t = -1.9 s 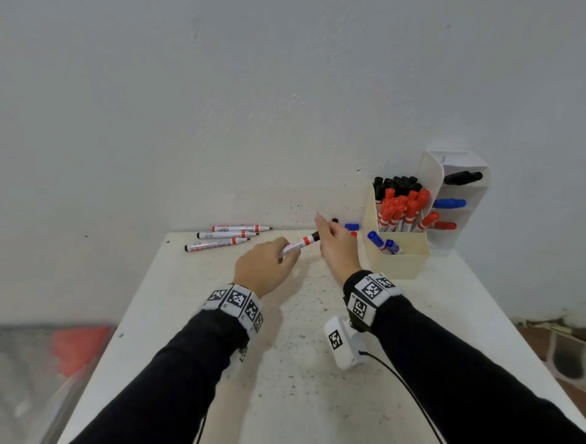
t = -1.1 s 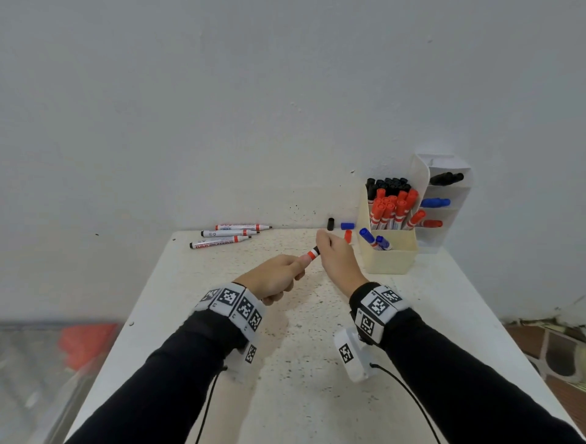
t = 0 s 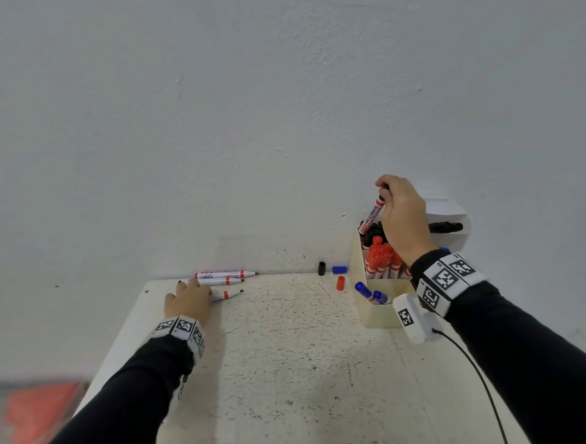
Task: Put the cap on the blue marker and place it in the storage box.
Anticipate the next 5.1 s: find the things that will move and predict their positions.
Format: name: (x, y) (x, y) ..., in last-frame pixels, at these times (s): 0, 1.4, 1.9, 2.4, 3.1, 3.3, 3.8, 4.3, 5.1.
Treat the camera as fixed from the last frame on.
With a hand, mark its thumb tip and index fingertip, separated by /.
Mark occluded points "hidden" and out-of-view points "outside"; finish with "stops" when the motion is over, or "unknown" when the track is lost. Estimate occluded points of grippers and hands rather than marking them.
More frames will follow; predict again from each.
black whiteboard marker: (218, 296) (255, 289) (257, 289) (258, 292) (254, 292) (254, 293) (254, 293) (257, 291) (278, 290)
black marker cap: (321, 268) (321, 268) (321, 268) (321, 268) (317, 271) (316, 271) (313, 273) (292, 277) (289, 281)
left hand: (208, 290)/(211, 288) (248, 290)/(246, 287) (248, 289)/(246, 285) (251, 293)/(251, 284) (248, 294)/(247, 290) (248, 294)/(247, 291) (248, 295)/(247, 291) (248, 288)/(248, 285) (282, 286)/(268, 308)
right hand: (390, 191)/(376, 182) (365, 219)/(364, 224) (365, 227)/(361, 229) (361, 226)/(362, 226) (307, 273)/(305, 261) (313, 283)/(318, 260) (314, 278)/(315, 266) (288, 279)/(283, 268) (289, 264)/(292, 281)

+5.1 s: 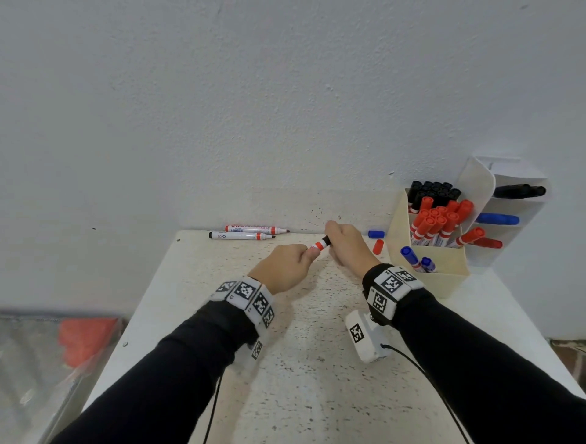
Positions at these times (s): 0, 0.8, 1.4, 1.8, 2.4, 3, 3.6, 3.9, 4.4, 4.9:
black whiteboard marker: (316, 248) (353, 204) (444, 168) (468, 156) (561, 184) (525, 191) (550, 195) stops
blue whiteboard marker: (241, 235) (242, 236) (270, 251) (293, 253) (302, 255) (305, 255) (309, 249) (308, 249) (306, 249) (304, 248)
black marker cap: (326, 241) (370, 182) (464, 142) (497, 133) outside (528, 191) (561, 195) stops
left hand: (319, 245)/(303, 267) (255, 246)/(251, 234) (262, 241)/(264, 238) (286, 249)/(285, 244) (298, 254)/(295, 247) (300, 255)/(299, 247) (298, 247)/(302, 239) (297, 248)/(303, 238) (296, 249)/(300, 239) (295, 246)/(298, 237)
right hand: (326, 223)/(329, 240) (372, 172)/(367, 167) (478, 131)/(463, 123) (507, 124)/(493, 115) outside (543, 205)/(532, 174) (343, 228)/(329, 224) (353, 246)/(355, 230) (359, 249)/(348, 235) (336, 224)/(334, 225)

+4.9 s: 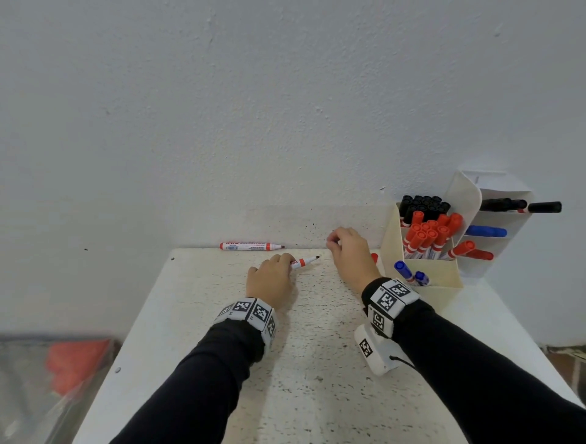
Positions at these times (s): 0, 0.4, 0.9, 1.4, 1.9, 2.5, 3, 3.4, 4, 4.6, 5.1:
blue whiteboard marker: (299, 264) (305, 263) (324, 259) (322, 249) (438, 220) (419, 265) (427, 266) (440, 258) (438, 270) (432, 276) (432, 276)
red whiteboard marker: (251, 246) (251, 246) (251, 246) (251, 246) (252, 249) (308, 253) (318, 260) (321, 267) (325, 274) (323, 268) (329, 266)
blue marker cap: hidden (320, 257) (332, 254) (338, 224) (458, 183) (420, 262) (428, 263) (442, 255) (439, 267) (434, 272) (434, 272)
pair of blue-capped markers: (412, 274) (412, 274) (412, 274) (412, 274) (412, 274) (412, 274) (415, 270) (436, 266) (438, 273) (432, 276) (432, 276)
left hand: (290, 263)/(293, 253) (296, 264)/(301, 254) (325, 257)/(313, 275) (309, 233)/(319, 250) (261, 250)/(264, 242) (298, 251)/(300, 246) (309, 257)/(308, 252) (310, 266)/(310, 261) (315, 272)/(313, 267) (313, 272)/(309, 265) (323, 267)/(319, 261)
right hand: (331, 240)/(328, 240) (322, 249)/(320, 248) (334, 233)/(339, 254) (325, 217)/(329, 228) (456, 180)/(440, 176) (403, 278)/(398, 255) (402, 273)/(413, 262) (422, 271)/(426, 244) (418, 281)/(421, 257) (354, 265)/(341, 251) (362, 270)/(364, 252)

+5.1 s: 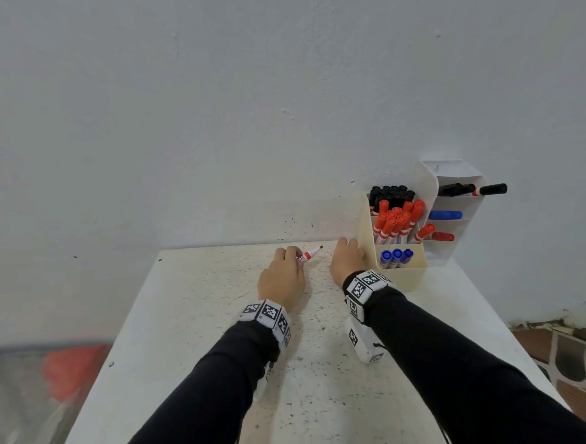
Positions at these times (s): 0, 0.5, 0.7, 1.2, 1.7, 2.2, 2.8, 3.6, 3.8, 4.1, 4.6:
red whiteboard marker: (306, 256) (298, 257) (305, 258) (313, 258) (323, 251) (361, 208) (428, 214) hidden hidden hidden hidden
red marker cap: hidden hidden (320, 250) (323, 248) (325, 246) (372, 177) (425, 198) hidden hidden hidden hidden
left hand: (300, 258)/(297, 253) (292, 259)/(289, 257) (298, 258)/(296, 255) (314, 259)/(311, 255) (326, 244)/(315, 270) (336, 216)/(350, 216) (395, 230)/(378, 204) (382, 223)/(376, 201) (389, 228)/(378, 202) (387, 224)/(382, 199) (388, 226)/(385, 201)
right hand: (340, 259)/(341, 242) (332, 233)/(330, 230) (324, 239)/(324, 238) (327, 235)/(328, 241) (330, 227)/(334, 248) (362, 175)/(360, 170) (425, 197)/(417, 190) (416, 222)/(411, 201) (423, 226)/(408, 208) (425, 225)/(414, 207) (395, 231)/(408, 201)

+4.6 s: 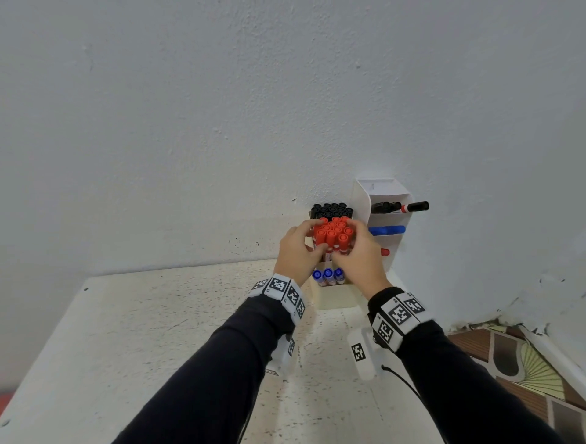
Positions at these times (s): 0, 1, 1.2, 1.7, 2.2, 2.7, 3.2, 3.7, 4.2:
blue whiteboard marker: (329, 276) (329, 276) (326, 276) (343, 272) stops
black marker cap: (418, 207) (418, 207) (418, 207) (418, 207) (418, 207) (418, 207) (418, 207) (404, 206) (405, 207)
blue marker cap: (328, 273) (328, 273) (326, 275) (344, 269) stops
pair of blue-capped markers: (328, 276) (328, 276) (326, 276) (343, 272) stops
red whiteboard marker: (385, 252) (385, 252) (385, 252) (385, 252) (379, 252) (367, 252) stops
blue whiteboard marker: (394, 230) (394, 230) (394, 230) (394, 230) (394, 230) (394, 230) (378, 231) stops
left hand: (326, 244)/(323, 219) (300, 285)/(308, 273) (322, 284)/(319, 277) (328, 283)/(325, 274) (317, 287)/(317, 265) (327, 288)/(312, 257) (327, 286)/(317, 257) (327, 287)/(320, 258) (325, 288)/(315, 259)
right hand: (334, 248)/(345, 218) (360, 270)/(349, 254) (335, 290)/(320, 269) (332, 285)/(335, 251) (389, 255)/(389, 243) (375, 241)/(406, 225) (400, 239)/(416, 219) (401, 220)/(408, 199) (385, 254)/(389, 240)

